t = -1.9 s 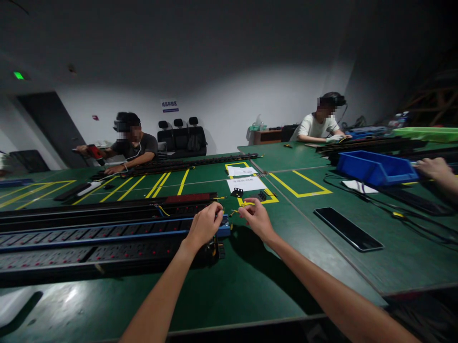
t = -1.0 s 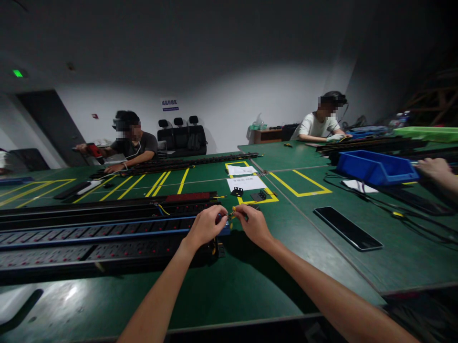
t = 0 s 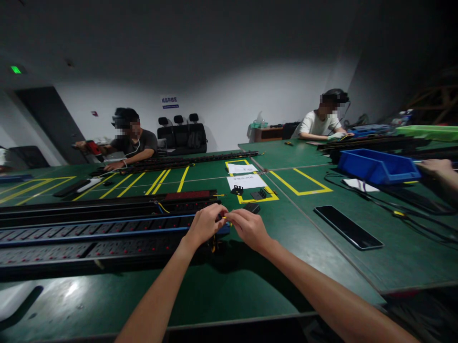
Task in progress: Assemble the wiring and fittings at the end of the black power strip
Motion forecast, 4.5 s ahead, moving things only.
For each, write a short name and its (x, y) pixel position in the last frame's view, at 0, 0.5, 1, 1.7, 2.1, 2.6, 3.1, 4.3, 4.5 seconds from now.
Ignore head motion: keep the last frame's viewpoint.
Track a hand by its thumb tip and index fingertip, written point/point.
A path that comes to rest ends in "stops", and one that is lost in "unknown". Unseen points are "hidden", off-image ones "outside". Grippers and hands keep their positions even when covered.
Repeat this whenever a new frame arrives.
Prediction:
yellow-green wire: (224, 219) (225, 219) (232, 210) (231, 212) stops
right hand: (232, 220)/(222, 218) (233, 218)/(223, 215) (242, 204)/(236, 204) (239, 210)/(235, 208) (240, 213)/(236, 209) (239, 214)/(235, 210) stops

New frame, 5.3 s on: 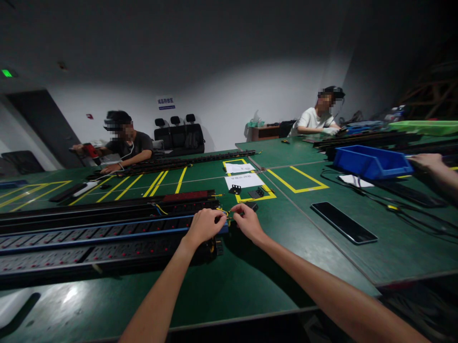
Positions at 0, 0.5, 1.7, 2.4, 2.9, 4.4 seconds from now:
left hand: (225, 216)/(226, 219) (225, 217)/(227, 217) (225, 217)/(228, 217) (225, 218)/(230, 217) (224, 218)/(230, 217) (214, 213)/(223, 209)

